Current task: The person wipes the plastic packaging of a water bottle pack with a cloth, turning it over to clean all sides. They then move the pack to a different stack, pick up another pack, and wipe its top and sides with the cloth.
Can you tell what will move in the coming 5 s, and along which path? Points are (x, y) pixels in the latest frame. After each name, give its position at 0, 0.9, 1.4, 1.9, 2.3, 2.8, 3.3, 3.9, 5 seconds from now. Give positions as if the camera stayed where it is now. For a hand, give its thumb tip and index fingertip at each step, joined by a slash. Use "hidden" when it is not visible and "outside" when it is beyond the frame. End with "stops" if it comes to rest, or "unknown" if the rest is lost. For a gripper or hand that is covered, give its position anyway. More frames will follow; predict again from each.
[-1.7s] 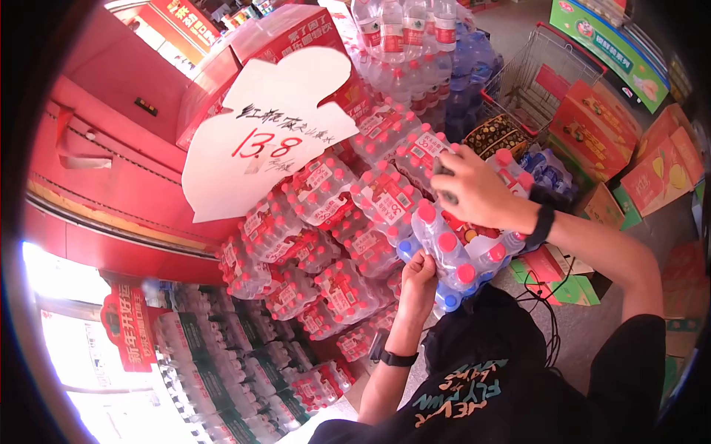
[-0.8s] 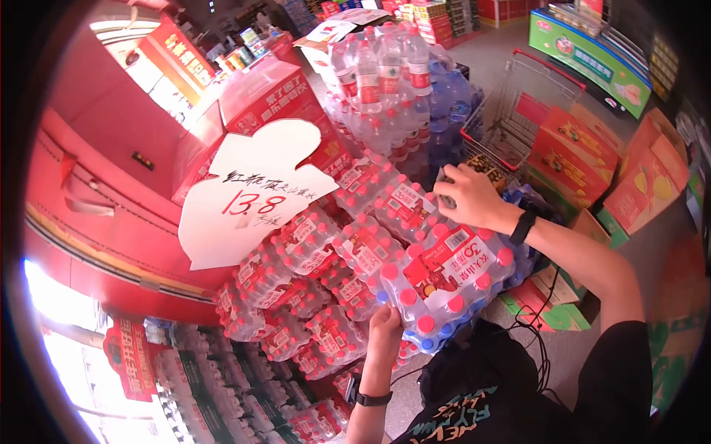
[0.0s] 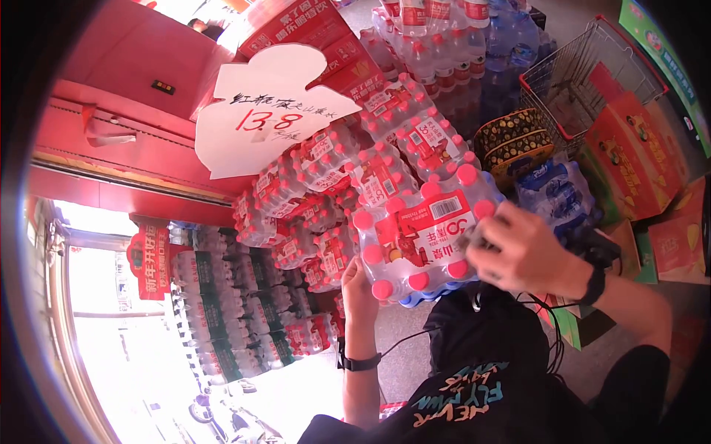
small gray cloth: (478, 244) (352, 247) (369, 286) (429, 179) (347, 270) (507, 192) (513, 214) (508, 227) (454, 235)
left hand: (355, 255)/(373, 254) (357, 256)/(373, 257) (359, 254)/(371, 266) (362, 255)/(374, 268) (359, 254)/(373, 262) (362, 258)/(372, 253) (353, 253)/(364, 242) (351, 258)/(361, 246) (356, 254)/(376, 259)
right hand: (481, 263)/(475, 256) (375, 259)/(359, 258) (379, 304)/(366, 300) (431, 192)/(421, 184) (361, 286)/(350, 278) (495, 202)/(498, 195) (511, 218)/(510, 211) (507, 229)/(506, 223) (446, 253)/(440, 238)

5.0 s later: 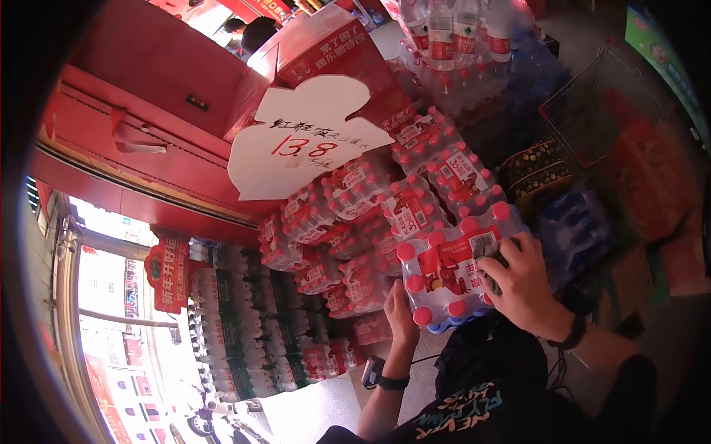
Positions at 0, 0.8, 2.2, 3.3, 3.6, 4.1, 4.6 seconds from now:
small gray cloth: (494, 264) (429, 233) (531, 235) (488, 240) (435, 253) (468, 269) (478, 218)
right hand: (486, 280)/(483, 267) (434, 255)/(429, 241) (528, 241)/(528, 234) (481, 253)/(481, 237) (428, 268)/(423, 254) (463, 286)/(459, 278) (471, 233)/(466, 224)

